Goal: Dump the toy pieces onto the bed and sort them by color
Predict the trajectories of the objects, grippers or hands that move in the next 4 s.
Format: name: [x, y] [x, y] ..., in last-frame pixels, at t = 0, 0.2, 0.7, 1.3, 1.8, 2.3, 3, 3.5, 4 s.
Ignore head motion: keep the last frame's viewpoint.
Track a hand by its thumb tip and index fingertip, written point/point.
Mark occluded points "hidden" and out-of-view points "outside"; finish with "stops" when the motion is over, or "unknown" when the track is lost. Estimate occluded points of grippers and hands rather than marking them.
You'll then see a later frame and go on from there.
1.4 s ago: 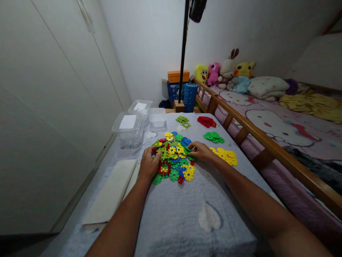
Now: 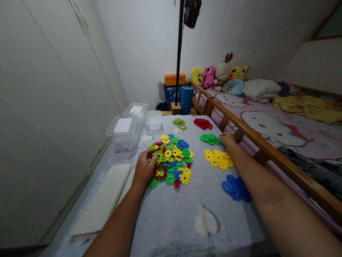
green flower-shaped disc: [186, 153] [186, 153] [185, 152] [206, 136] [203, 137] hidden hidden hidden hidden
green flower-shaped disc: hidden hidden hidden [185, 154] [185, 154] [186, 152] [207, 136] hidden hidden
right hand: [220, 138]/[219, 137] [214, 136]/[212, 134] [189, 154]/[184, 151] [209, 136]/[208, 136] [207, 138]/[206, 137] [187, 156]/[185, 155] [210, 135]/[209, 135] [194, 140]/[192, 140] [187, 145]/[188, 143]

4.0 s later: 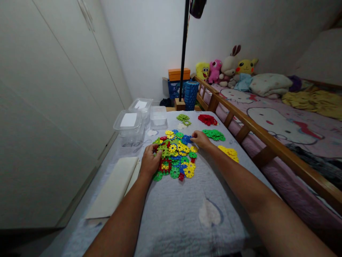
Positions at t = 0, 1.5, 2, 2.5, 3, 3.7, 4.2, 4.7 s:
blue flower-shaped disc: hidden [190, 140] [190, 140] [190, 140] [190, 140] [187, 139] [230, 160] [249, 177]
right hand: [191, 140]/[192, 139] [227, 165]/[231, 151] [230, 162]/[232, 152] [219, 158]/[219, 144] [214, 154]/[213, 146] [192, 141]/[191, 139] [229, 158]/[227, 157] [247, 176]/[246, 176]

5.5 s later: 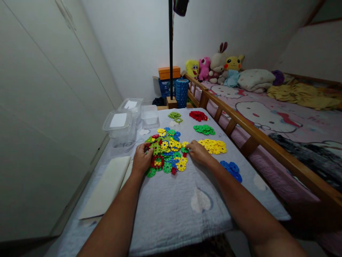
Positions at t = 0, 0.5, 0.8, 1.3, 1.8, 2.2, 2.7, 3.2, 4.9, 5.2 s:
green flower-shaped disc: [184, 150] [196, 133] [199, 129] hidden hidden hidden hidden hidden hidden hidden
blue flower-shaped disc: [177, 134] [177, 134] [177, 134] [177, 134] [178, 133] [186, 133] [215, 162] hidden hidden hidden
right hand: [191, 152]/[185, 150] [201, 134]/[198, 136] [202, 130]/[201, 131] [193, 128]/[191, 128] [179, 137]/[177, 131] [188, 134]/[186, 132] [216, 162]/[213, 162] [208, 159]/[203, 159] [199, 117]/[198, 116] [198, 120]/[197, 119]

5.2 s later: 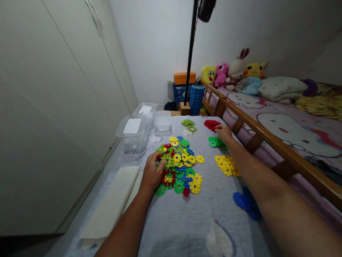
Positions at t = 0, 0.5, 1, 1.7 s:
right hand: [215, 131]/[213, 129] [211, 141]/[210, 138] [193, 154]/[189, 152] [197, 153]/[197, 151]

